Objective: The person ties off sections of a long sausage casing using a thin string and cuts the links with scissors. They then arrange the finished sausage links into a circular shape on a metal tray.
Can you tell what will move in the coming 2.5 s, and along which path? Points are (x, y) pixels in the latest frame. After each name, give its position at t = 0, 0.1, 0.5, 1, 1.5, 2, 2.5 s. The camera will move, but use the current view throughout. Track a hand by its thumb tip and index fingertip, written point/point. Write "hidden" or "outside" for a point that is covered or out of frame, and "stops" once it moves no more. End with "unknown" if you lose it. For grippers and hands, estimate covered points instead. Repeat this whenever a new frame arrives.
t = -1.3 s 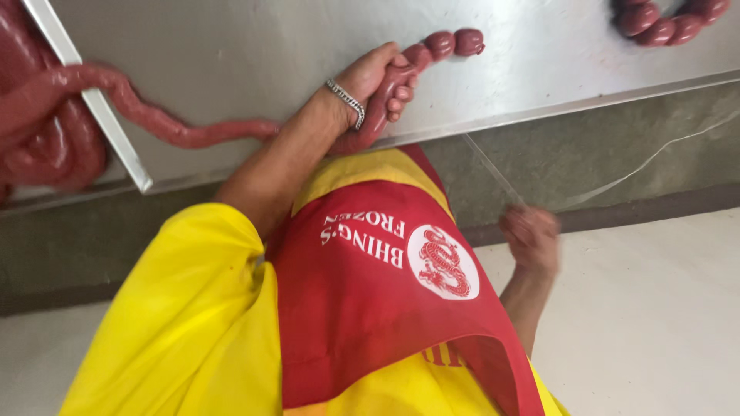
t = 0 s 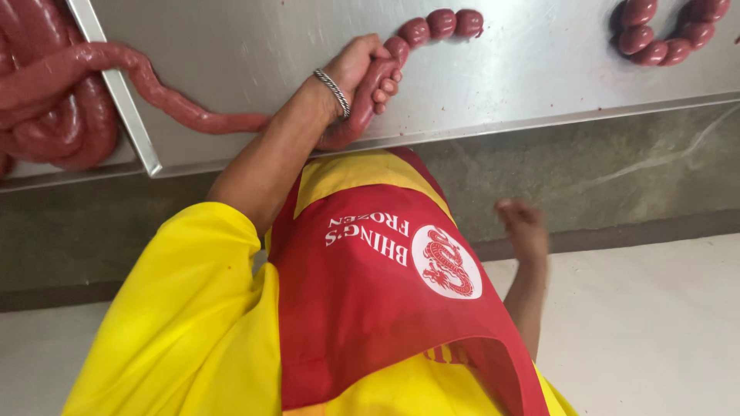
long red sausage with tied links: (360, 116) (363, 111) (338, 128) (345, 120) (349, 121) (339, 130) (351, 120)
thin white string: (555, 201) (545, 203) (554, 189) (569, 166) (623, 143) (573, 158) (527, 204)
left hand: (393, 50)/(400, 75) (388, 41)/(403, 66) (393, 67)/(388, 78) (389, 63)/(387, 89) (379, 75)/(391, 77) (386, 59)/(375, 99) (367, 70)/(364, 83)
right hand: (508, 212)/(505, 211) (520, 204)/(520, 205) (426, 69)/(420, 32) (536, 193)/(531, 186) (581, 146)/(575, 142) (441, 151)/(436, 115) (512, 207)/(506, 208)

